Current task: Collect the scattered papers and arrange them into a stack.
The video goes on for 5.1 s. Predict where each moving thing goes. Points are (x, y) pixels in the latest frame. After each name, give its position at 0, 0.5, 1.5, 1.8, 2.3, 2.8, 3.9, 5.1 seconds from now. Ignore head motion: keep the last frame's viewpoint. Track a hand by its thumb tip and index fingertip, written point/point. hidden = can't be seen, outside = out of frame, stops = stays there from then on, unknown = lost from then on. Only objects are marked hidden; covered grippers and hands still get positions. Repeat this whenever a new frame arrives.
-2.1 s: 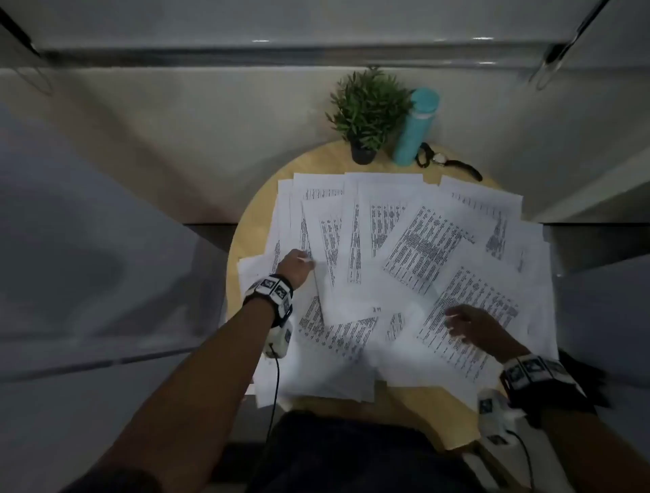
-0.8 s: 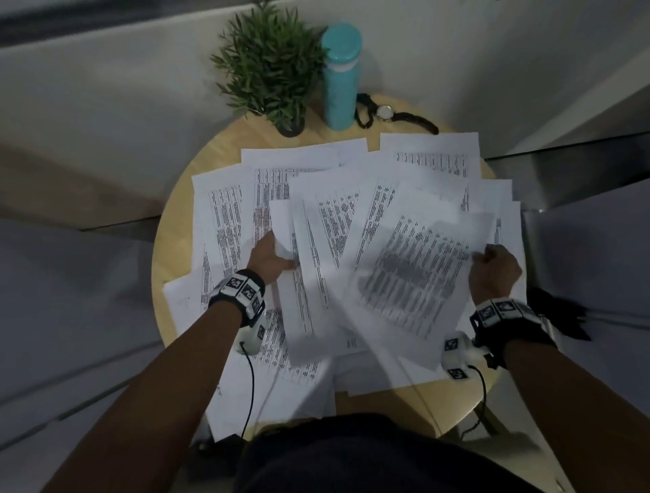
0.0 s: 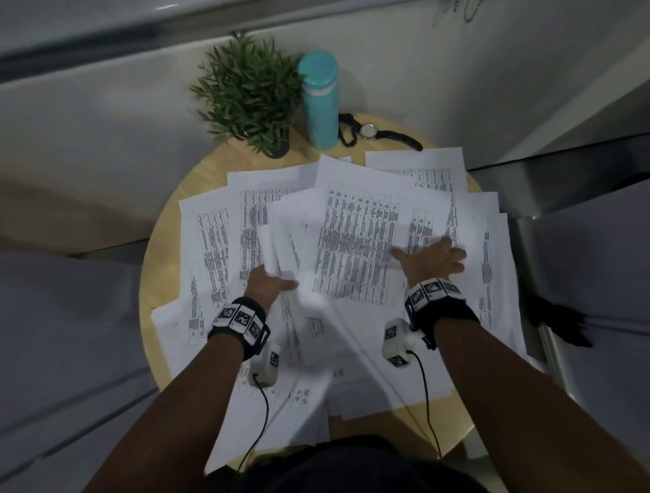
growing stack of printed papers: (347, 254) (334, 254) (320, 294) (325, 288) (323, 297) (287, 283) (279, 289) (237, 294)
bunch of printed table sheets: (421, 178) (421, 178) (421, 178) (421, 178) (421, 178) (421, 178) (369, 229) (414, 263)
left hand: (299, 289)/(286, 277) (301, 273)/(290, 266) (298, 288)/(286, 287) (289, 277)/(282, 273) (304, 286)/(283, 278) (273, 283)/(253, 278) (256, 278)/(225, 275) (209, 300)/(181, 294)
right hand: (391, 249)/(444, 243) (364, 265)/(395, 242) (364, 226)/(364, 232) (423, 223)/(420, 229) (403, 277)/(406, 266) (438, 245)/(453, 233) (404, 247)/(414, 220) (340, 264)/(361, 241)

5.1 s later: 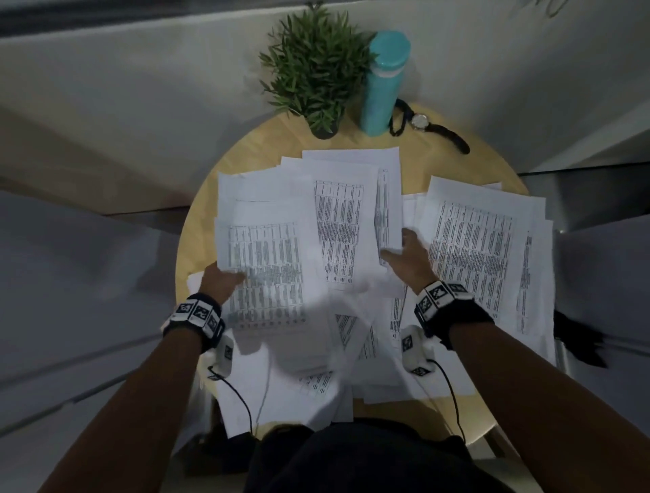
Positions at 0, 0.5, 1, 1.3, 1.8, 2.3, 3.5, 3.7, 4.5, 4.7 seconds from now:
growing stack of printed papers: (272, 269) (282, 273) (300, 285) (298, 285) (333, 314) (330, 310) (337, 282) (328, 285) (348, 278) (349, 276)
bunch of printed table sheets: (472, 254) (472, 254) (472, 254) (472, 254) (472, 254) (472, 254) (491, 231) (410, 266) (452, 291) (454, 290)
long bunch of printed sheets: (386, 219) (402, 227) (442, 227) (398, 250) hidden hidden hidden hidden hidden hidden
left hand: (247, 272)/(219, 263) (256, 278)/(243, 280) (267, 281)/(255, 266) (304, 272)/(274, 274) (318, 294)/(286, 288) (315, 294)/(289, 292) (319, 285)/(302, 273) (323, 260)/(306, 264) (334, 283)/(319, 281) (331, 284)/(317, 288)
right hand: (382, 251)/(403, 232) (416, 245)/(436, 228) (511, 211)/(514, 184) (457, 232)/(462, 213) (362, 301)/(376, 277) (382, 313)/(390, 326) (517, 259)/(527, 246) (435, 292)/(457, 261) (500, 290)/(553, 287) (508, 292)/(554, 292)

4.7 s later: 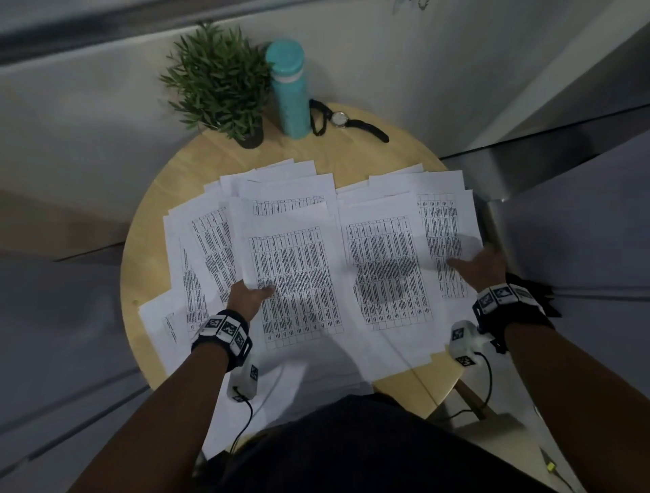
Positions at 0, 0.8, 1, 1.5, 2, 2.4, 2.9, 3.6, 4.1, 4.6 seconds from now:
growing stack of printed papers: (295, 274) (293, 280) (291, 281) (291, 281) (269, 289) (285, 294) (246, 307) (262, 303) (259, 303) (287, 305)
bunch of printed table sheets: (391, 269) (400, 262) (418, 244) (468, 204) (326, 280) hidden hidden hidden hidden hidden
bunch of printed table sheets: hidden hidden (352, 294) (352, 294) (352, 294) (352, 294) (323, 287) (395, 229) (280, 311) hidden
left hand: (277, 285)/(265, 293) (274, 287)/(262, 288) (272, 287)/(257, 287) (270, 287)/(248, 285) (267, 269)/(259, 279) (265, 280)/(237, 291) (221, 301)/(190, 312) (235, 296)/(205, 306) (249, 286)/(239, 296) (262, 297)/(257, 297)
right hand: (442, 262)/(483, 254) (436, 245)/(445, 233) (465, 229)/(472, 214) (539, 183)/(537, 206) (365, 271)/(365, 254) (343, 276)/(349, 268) (375, 274)/(390, 269) (476, 213)/(479, 221) (376, 261)/(381, 245) (315, 310)/(331, 270)

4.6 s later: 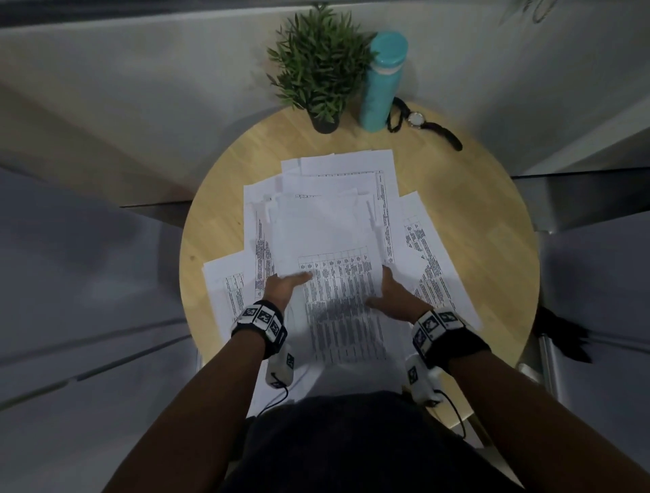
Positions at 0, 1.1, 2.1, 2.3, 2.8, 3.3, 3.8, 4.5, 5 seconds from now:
growing stack of printed papers: (335, 290) (303, 289) stops
few creased printed sheets: hidden (371, 193) (387, 278) (386, 273) (386, 274) (387, 275) (407, 284) (418, 243) (392, 226)
left hand: (314, 276)/(306, 277) (278, 271)/(254, 277) (285, 283)/(249, 276) (285, 284)/(251, 276) (287, 281)/(253, 277) (286, 280)/(254, 277) (288, 281)/(261, 269) (288, 284)/(270, 269) (288, 286)/(268, 285)
right hand: (363, 300)/(383, 265) (399, 206)/(397, 206) (410, 286)/(421, 280) (385, 296)/(390, 300) (376, 300)/(399, 288) (378, 290)/(384, 281) (424, 269)/(435, 264) (451, 243)/(460, 254) (407, 237)/(422, 215)

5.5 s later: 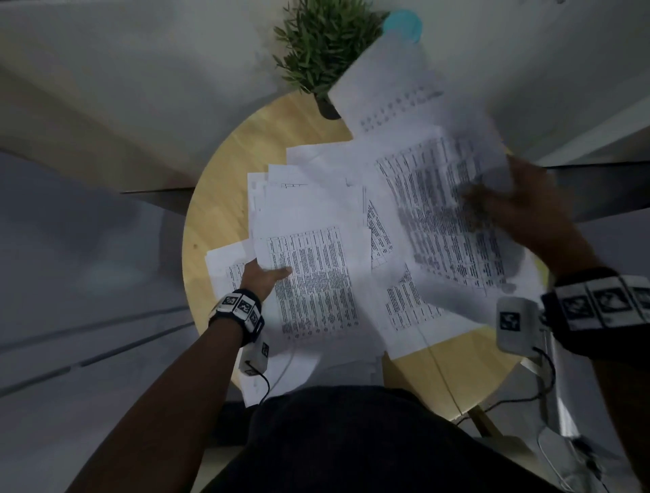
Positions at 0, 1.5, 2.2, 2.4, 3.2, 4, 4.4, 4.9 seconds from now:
growing stack of printed papers: (313, 274) (296, 286) (309, 284) (299, 281) (318, 275) (306, 274) (312, 274) (298, 293)
bunch of printed table sheets: (330, 168) (356, 210) (453, 170) (386, 220) hidden hidden hidden hidden
few loose printed sheets: hidden hidden hidden hidden (394, 239) (401, 229) (414, 203) (331, 251)
left hand: (294, 265)/(271, 259) (268, 269)/(256, 275) (280, 265)/(267, 266) (282, 254)/(274, 253) (301, 275)/(269, 274) (288, 267)/(258, 269) (289, 277)/(267, 270) (264, 248)/(267, 256)
right hand: (460, 185)/(470, 184) (381, 231)/(397, 217) (515, 193)/(522, 181) (440, 234)/(451, 216) (410, 271)/(428, 269) (424, 255)/(459, 244) (446, 230)/(457, 209) (401, 271)/(399, 225)

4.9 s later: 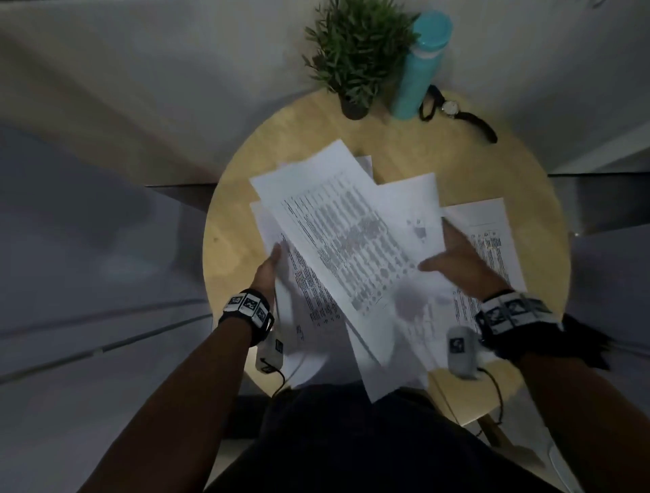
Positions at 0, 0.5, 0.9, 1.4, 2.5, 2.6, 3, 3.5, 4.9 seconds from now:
growing stack of printed papers: (315, 290) (322, 268) (324, 272) (323, 272) (322, 282) stops
printed table sheet: hidden (406, 250) (406, 260) (436, 245) hidden hidden hidden hidden hidden
printed table sheet: (482, 259) (482, 259) (482, 259) (482, 259) (482, 259) (478, 275) (476, 277) (478, 269) hidden
left hand: (283, 244)/(285, 252) (307, 266)/(291, 265) (307, 277)/(287, 269) (306, 273)/(279, 268) (309, 267)/(284, 268) (309, 268)/(284, 270) (306, 272)/(290, 280) (305, 276)/(288, 279) (309, 272)/(275, 272)
right hand: (420, 271)/(419, 225) (370, 282)/(369, 261) (410, 277)/(416, 279) (477, 225)/(479, 239) (469, 275)/(480, 262) (487, 286)/(514, 276) (450, 283)/(483, 268) (422, 275)/(434, 266) (412, 278)/(428, 261)

